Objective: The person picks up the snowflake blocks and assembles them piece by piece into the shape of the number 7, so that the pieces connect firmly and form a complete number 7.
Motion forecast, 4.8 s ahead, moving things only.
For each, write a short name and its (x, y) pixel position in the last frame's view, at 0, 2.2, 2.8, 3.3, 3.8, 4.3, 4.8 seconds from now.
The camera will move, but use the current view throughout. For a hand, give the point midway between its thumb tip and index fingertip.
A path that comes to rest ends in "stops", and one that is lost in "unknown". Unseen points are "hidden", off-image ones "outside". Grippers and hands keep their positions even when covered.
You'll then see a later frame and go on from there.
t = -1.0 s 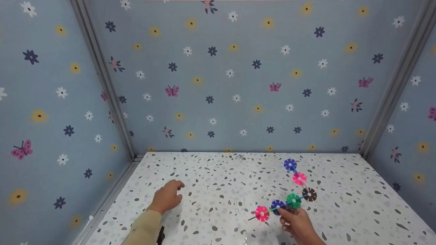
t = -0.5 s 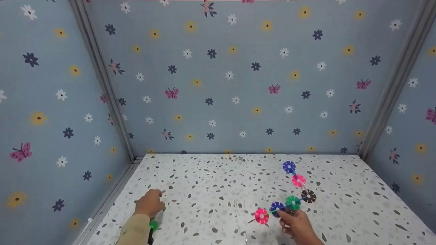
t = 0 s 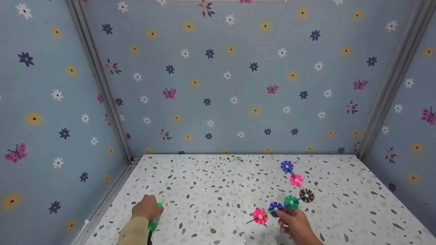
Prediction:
green snowflake block: (159, 207) (235, 219) (240, 222) (244, 218) (244, 219) (246, 222) (246, 222)
left hand: (153, 205) (231, 210) (237, 214) (240, 213) (239, 213) (205, 213) (150, 222)

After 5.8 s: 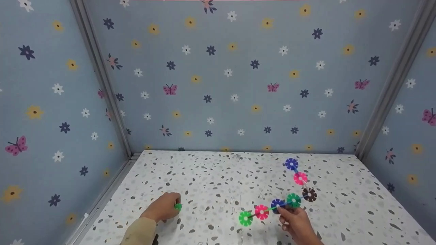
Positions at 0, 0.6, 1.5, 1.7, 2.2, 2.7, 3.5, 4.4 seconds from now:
green snowflake block: (246, 218) (244, 217) (241, 211) (241, 210) (241, 210) (241, 211) (241, 212) (244, 221)
green snowflake block: (178, 207) (201, 204) (222, 211) (224, 213) (226, 213) (227, 214) (230, 216) (233, 224)
left hand: (174, 206) (199, 204) (219, 211) (221, 212) (223, 211) (225, 212) (226, 214) (231, 226)

